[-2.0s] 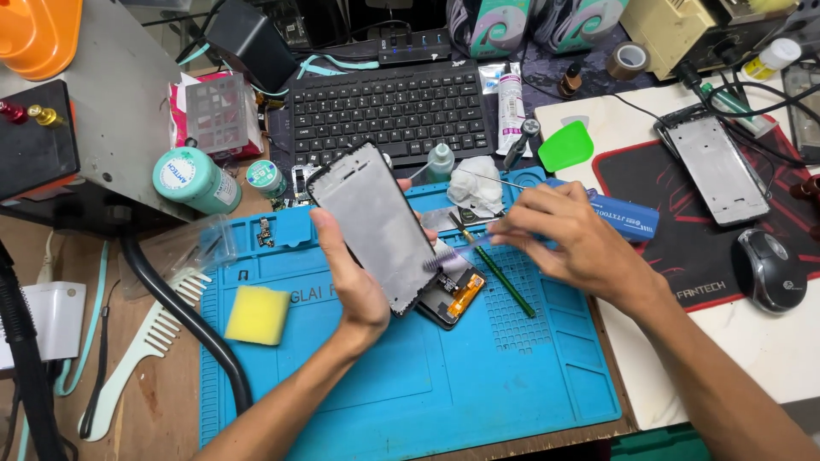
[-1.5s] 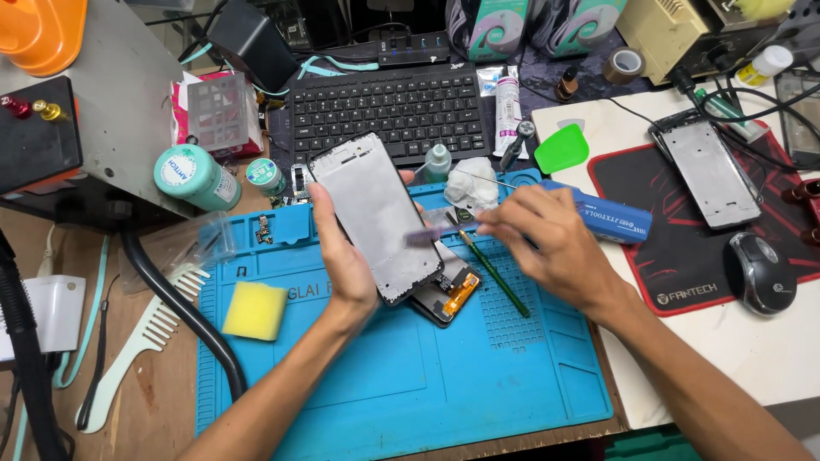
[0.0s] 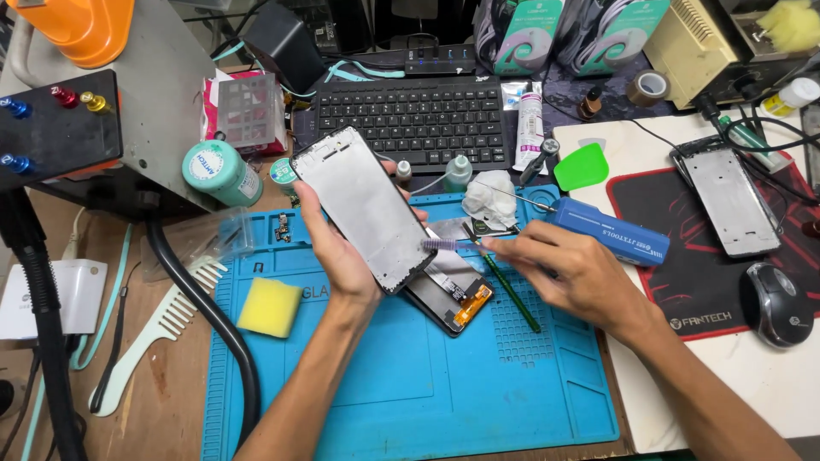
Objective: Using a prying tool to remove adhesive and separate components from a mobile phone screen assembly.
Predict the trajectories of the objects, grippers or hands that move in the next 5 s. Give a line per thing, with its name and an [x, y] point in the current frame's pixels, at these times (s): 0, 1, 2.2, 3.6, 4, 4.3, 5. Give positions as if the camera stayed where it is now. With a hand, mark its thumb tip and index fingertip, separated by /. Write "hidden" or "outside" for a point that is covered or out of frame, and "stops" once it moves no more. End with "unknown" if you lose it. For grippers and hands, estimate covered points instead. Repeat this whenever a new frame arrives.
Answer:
phone frame with silver plate: [365, 209] [395, 230] [407, 237] [384, 226] [394, 231] [398, 233] [410, 247]
purple toothbrush: [477, 246] [470, 281] [507, 233] [493, 238] stops
green-handled prying knife: [506, 284] [506, 284] [506, 284] [506, 278] [555, 292] [532, 307] [510, 317]
left hand: [297, 186]/[397, 161] [339, 204]/[424, 189] [358, 202]/[435, 180] [322, 188]/[406, 164] [330, 190]/[417, 168] [336, 195]/[420, 170] [402, 216]/[448, 212]
right hand: [507, 256]/[487, 252] [489, 271]/[484, 278] [504, 246]/[511, 240] [508, 280]/[486, 263] [527, 276]/[499, 268] [499, 294]/[481, 296] [475, 288]/[473, 284]

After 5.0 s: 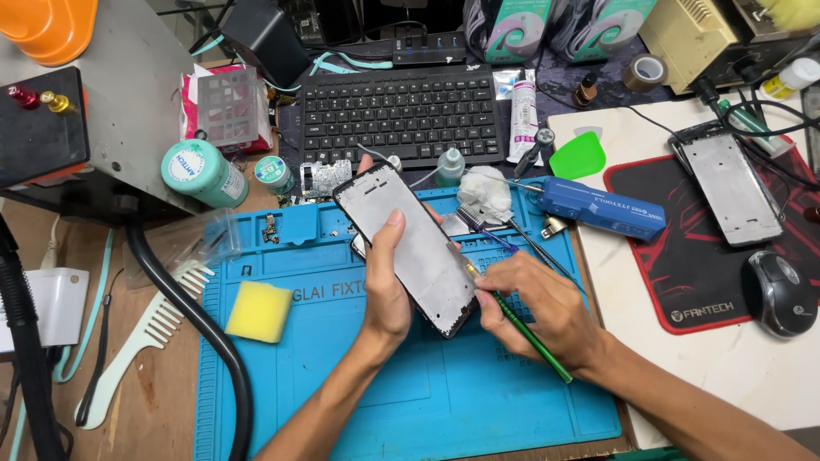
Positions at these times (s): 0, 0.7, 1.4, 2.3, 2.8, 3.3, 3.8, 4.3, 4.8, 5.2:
phone frame with silver plate: [410, 248] [417, 255] [415, 257] [419, 260] [423, 261] [410, 256] [415, 257] [413, 257] stops
left hand: [400, 216]/[449, 211] [433, 228]/[443, 204] [430, 252]/[412, 206] [440, 255]/[412, 200] [443, 254]/[407, 187] [442, 253]/[410, 199] [432, 255]/[402, 198] stops

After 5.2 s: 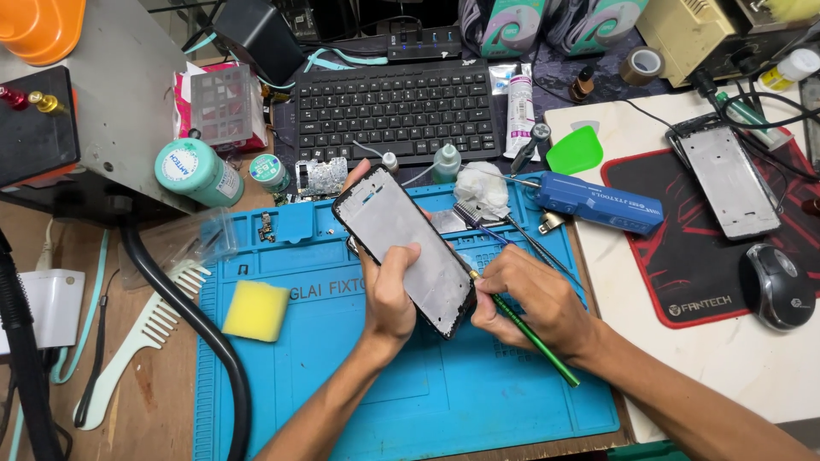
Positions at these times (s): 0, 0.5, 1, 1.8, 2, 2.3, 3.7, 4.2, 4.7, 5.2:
phone frame with silver plate: [405, 251] [435, 267] [426, 261] [436, 266] [434, 268] [436, 268] [437, 267] [435, 269] [435, 267] [442, 271]
green-handled prying knife: [520, 324] [518, 304] [524, 319] [528, 314] stops
left hand: [428, 252]/[396, 194] [445, 258]/[422, 186] [435, 253]/[412, 183] [449, 267]/[437, 196] [444, 264]/[426, 187] [447, 266]/[431, 192] [445, 266]/[418, 181] [445, 267]/[422, 188] [445, 266]/[429, 190] [450, 270]/[429, 179]
right hand: [478, 285]/[478, 294] [478, 269]/[481, 274] [480, 277]/[483, 283] [485, 270]/[489, 278] [484, 272]/[489, 280] [481, 271]/[488, 278] [480, 273]/[483, 280] [480, 268]/[481, 274] [480, 268]/[484, 276] [483, 268]/[489, 276]

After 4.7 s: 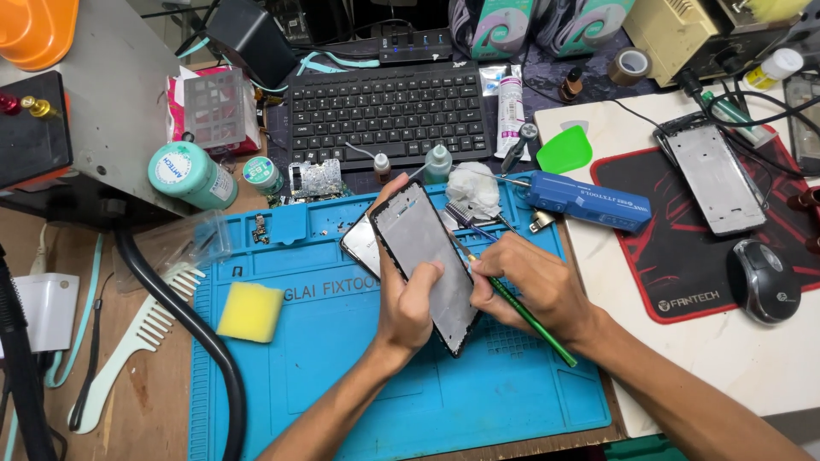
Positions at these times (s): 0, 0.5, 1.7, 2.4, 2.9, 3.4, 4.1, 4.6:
phone frame with silver plate: [425, 265] [432, 269] [455, 290] [447, 286] [457, 287] [464, 288] [454, 290] [454, 288]
green-handled prying knife: [518, 306] [518, 306] [532, 282] [547, 281] [531, 286] [529, 285] [534, 282] [542, 270]
left hand: [435, 264]/[419, 189] [440, 268]/[419, 178] [460, 285]/[456, 205] [483, 276]/[478, 245] [457, 280]/[454, 194] [470, 262]/[460, 192] [483, 249]/[469, 230] [464, 256]/[464, 204]
right hand: [471, 266]/[474, 273] [473, 266]/[479, 274] [486, 237]/[490, 242] [496, 243]/[497, 244] [487, 242]/[495, 244] [487, 240]/[496, 245] [488, 243]/[495, 251] [499, 233]/[502, 228]

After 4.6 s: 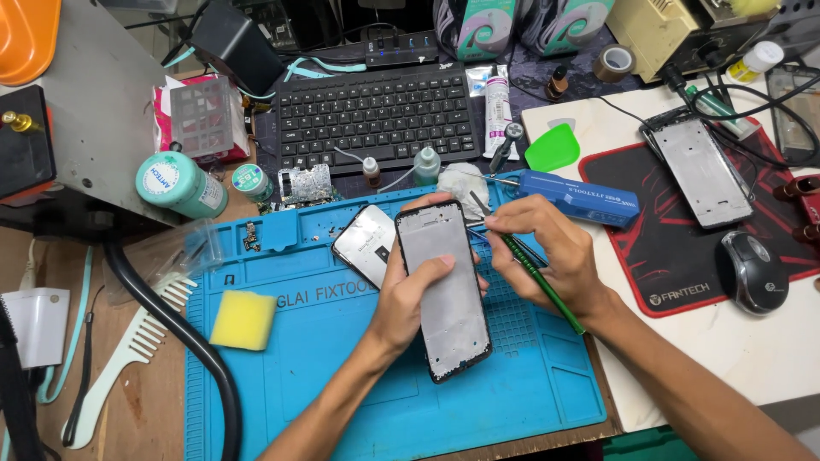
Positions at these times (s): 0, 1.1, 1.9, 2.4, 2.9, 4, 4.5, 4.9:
green-handled prying knife: [530, 268] [526, 283] [522, 282] [533, 275] [527, 287] [522, 285] [539, 274] [534, 280]
left hand: [453, 257]/[451, 205] [450, 255]/[451, 193] [465, 263]/[469, 230] [468, 253]/[457, 232] [469, 252]/[458, 234] [475, 254]/[460, 235] [471, 252]/[462, 226] [470, 257]/[461, 242]
right hand: [487, 233]/[490, 228] [484, 238]/[487, 240] [479, 241]/[485, 249] [485, 237]/[488, 245] [481, 248]/[485, 247] [479, 244]/[486, 247] [489, 238]/[493, 244] [488, 237]/[494, 236]

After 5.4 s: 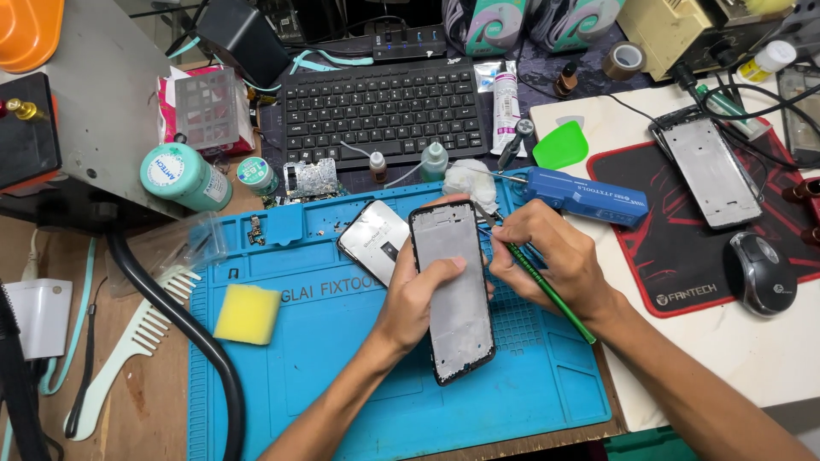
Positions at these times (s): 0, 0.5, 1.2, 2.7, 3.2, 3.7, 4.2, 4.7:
phone frame with silver plate: [452, 291] [446, 292] [446, 293] [470, 303] [437, 297] [434, 300] [450, 312] [461, 316]
green-handled prying knife: [539, 279] [537, 281] [550, 287] [542, 271] [557, 276] [551, 269] [569, 275] [593, 230]
left hand: [483, 259]/[474, 245] [486, 256]/[472, 240] [484, 250]/[476, 225] [449, 248]/[492, 220] [402, 208]/[498, 227] [395, 211]/[502, 240] [423, 229]/[513, 279] [447, 236]/[517, 276]
right hand: [494, 234]/[498, 241] [492, 236]/[495, 251] [497, 249]/[502, 250] [510, 223]/[508, 225] [513, 217]/[514, 232] [513, 222]/[505, 215] [522, 228]/[538, 218] [528, 219]/[530, 207]

